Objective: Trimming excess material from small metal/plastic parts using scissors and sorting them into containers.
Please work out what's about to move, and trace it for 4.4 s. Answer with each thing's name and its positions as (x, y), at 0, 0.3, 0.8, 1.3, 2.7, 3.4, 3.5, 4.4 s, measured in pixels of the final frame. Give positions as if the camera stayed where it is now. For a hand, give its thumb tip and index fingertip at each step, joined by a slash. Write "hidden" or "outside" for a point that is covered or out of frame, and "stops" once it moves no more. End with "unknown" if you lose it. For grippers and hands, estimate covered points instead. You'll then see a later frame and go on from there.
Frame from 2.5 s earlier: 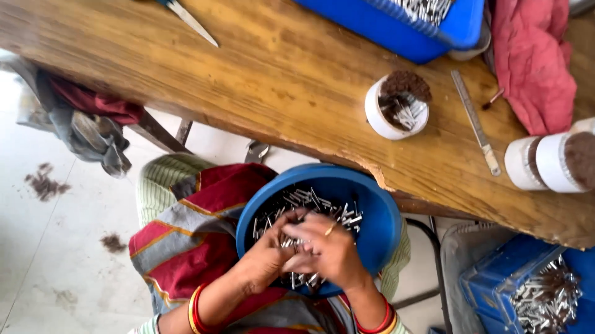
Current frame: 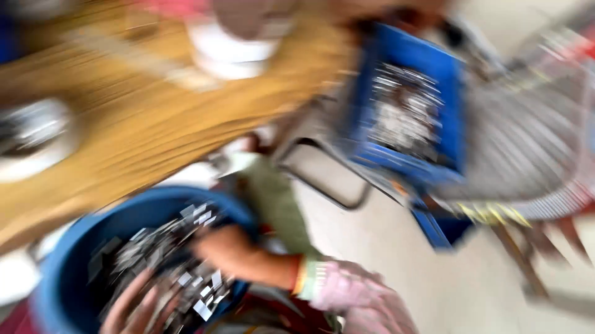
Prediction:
small dark teal-handled scissors: hidden (215, 232) (238, 229) (234, 251) hidden hidden hidden hidden
bunch of metal brush tips with brown bristles: hidden (176, 276) (176, 278) (182, 284) (197, 269) (201, 268) (199, 265) (197, 270)
right hand: (204, 253)/(207, 253) (234, 235)/(221, 222) (265, 241)/(249, 216) (255, 259)/(230, 241) (226, 238)/(225, 239) (226, 230)/(223, 238) stops

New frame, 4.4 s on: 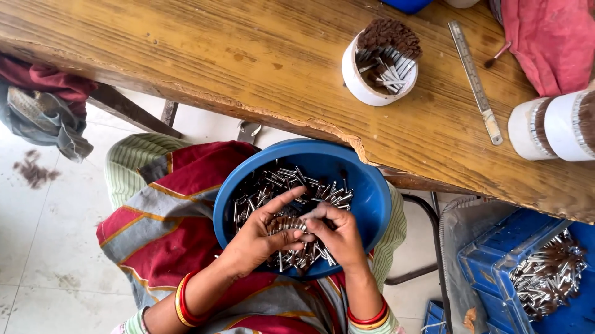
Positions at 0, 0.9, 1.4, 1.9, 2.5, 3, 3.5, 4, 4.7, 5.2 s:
bunch of metal brush tips with brown bristles: (286, 225) (284, 222) (264, 213) (274, 224) (273, 219) (264, 211) (266, 224) (286, 225) stops
left hand: (300, 232)/(303, 187) (299, 230)/(304, 189) (277, 217)/(283, 183) (288, 234)/(292, 180) (289, 228)/(290, 180) (278, 205)/(283, 186) (277, 225)/(279, 193) (298, 234)/(297, 184) (292, 233)/(295, 187) (293, 235)/(298, 191)
right hand: (327, 213)/(317, 217) (306, 212)/(301, 212) (372, 158)/(371, 155) (307, 208)/(299, 210) (299, 209)/(295, 207) (299, 178)/(297, 174) (249, 262)/(229, 230) (311, 217)/(299, 207) (307, 216)/(304, 217) (297, 223)/(292, 224)

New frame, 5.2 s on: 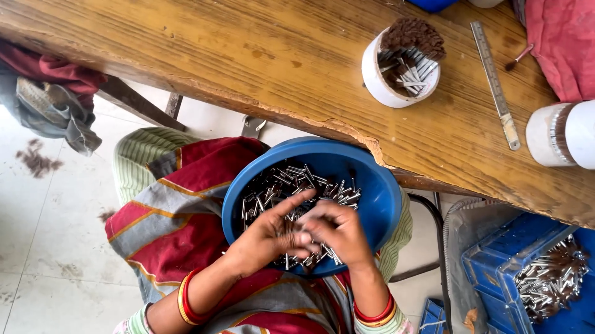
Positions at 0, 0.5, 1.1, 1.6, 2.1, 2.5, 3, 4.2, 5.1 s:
bunch of metal brush tips with brown bristles: (294, 225) (292, 222) (292, 225) (296, 230) (290, 218) (285, 219) (275, 210) (282, 220) (289, 223)
left hand: (305, 236)/(309, 192) (306, 231)/(309, 192) (304, 232)/(307, 189) (308, 240)/(309, 190) (303, 229)/(305, 199) (298, 227)/(299, 198) (288, 217)/(287, 176) (297, 228)/(292, 179) (296, 231)/(297, 177)
right hand: (308, 224)/(303, 224) (328, 210)/(314, 213) (339, 203)/(330, 214) (316, 215)/(312, 217) (321, 212)/(310, 214) (312, 212)/(312, 211) (383, 147)/(377, 143) (303, 218)/(300, 212) (314, 206)/(311, 208)

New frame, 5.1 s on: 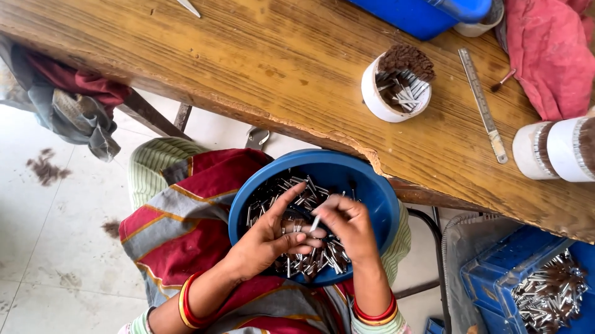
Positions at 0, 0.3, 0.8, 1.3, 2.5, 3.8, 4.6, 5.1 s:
thick bunch of metal brush tips with brown bristles: (407, 64) (407, 64) (407, 64) (407, 64) (368, 178) (306, 221) (307, 231) (302, 225)
left hand: (301, 237)/(302, 186) (302, 238)/(303, 188) (302, 241)/(302, 192) (306, 234)/(318, 217) (374, 217)/(381, 99) (322, 238)/(305, 176) (316, 233)/(312, 204) (316, 240)/(315, 192)
right hand: (318, 214)/(315, 217) (318, 215)/(315, 218) (306, 217)/(305, 220) outside (356, 159)/(367, 159) (330, 235)/(310, 226) (289, 261)/(297, 205) (322, 227)/(321, 210)

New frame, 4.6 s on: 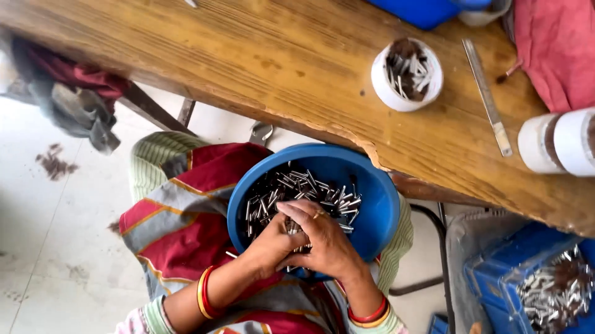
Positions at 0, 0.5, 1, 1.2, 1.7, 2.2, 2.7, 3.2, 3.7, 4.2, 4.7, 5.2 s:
thick bunch of metal brush tips with brown bristles: (297, 232) (292, 227) (287, 226) (288, 224) (284, 221) (282, 223) (288, 224) (286, 225) (287, 224) (286, 224) (285, 222) (275, 223)
left hand: (309, 234)/(304, 204) (307, 241)/(306, 192) (303, 238)/(307, 201) (305, 236)/(308, 199) (299, 234)/(304, 203) (299, 233)/(301, 199) (299, 234)/(304, 191) (300, 235)/(304, 190) (301, 236)/(309, 196) (303, 233)/(307, 195) (301, 232)/(308, 202) (288, 225)/(297, 206)
right hand: (280, 263)/(286, 207) (313, 228)/(312, 211) (316, 220)/(314, 214) (324, 218)/(322, 220) (318, 216)/(316, 216) (315, 211)/(313, 210) (329, 211)/(322, 215) (331, 209)/(325, 210) (324, 213)/(317, 216) (310, 222)/(307, 218) (317, 217)/(314, 220) (321, 225)/(320, 209)

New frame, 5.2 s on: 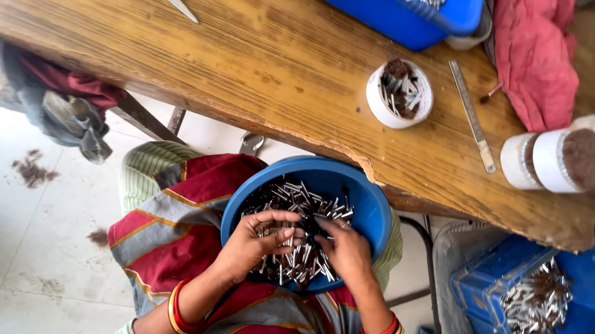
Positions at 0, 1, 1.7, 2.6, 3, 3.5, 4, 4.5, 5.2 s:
small dark teal-handled scissors: (311, 227) (320, 248) (323, 229) (323, 229) (323, 229) (323, 229) (315, 239) (323, 249) (320, 248)
thick bunch of metal brush tips with brown bristles: (275, 230) (279, 239) (293, 234) (290, 233) (293, 234) (285, 224) (277, 231) (279, 238) (285, 237)
left hand: (289, 232)/(297, 214) (293, 255)/(309, 208) (304, 244)/(310, 203) (306, 244)/(311, 202) (306, 248)/(316, 209) (295, 233)/(307, 211) (288, 231)/(299, 212) (289, 250)/(308, 209) (297, 248)/(308, 204)
right hand: (319, 235)/(319, 218) (343, 276)/(329, 240) (337, 223)/(331, 227) (329, 226)/(323, 232) (348, 221)/(341, 231) (341, 228)/(342, 233) (320, 256)/(320, 229) (345, 279)/(331, 244) (329, 269)/(322, 249)

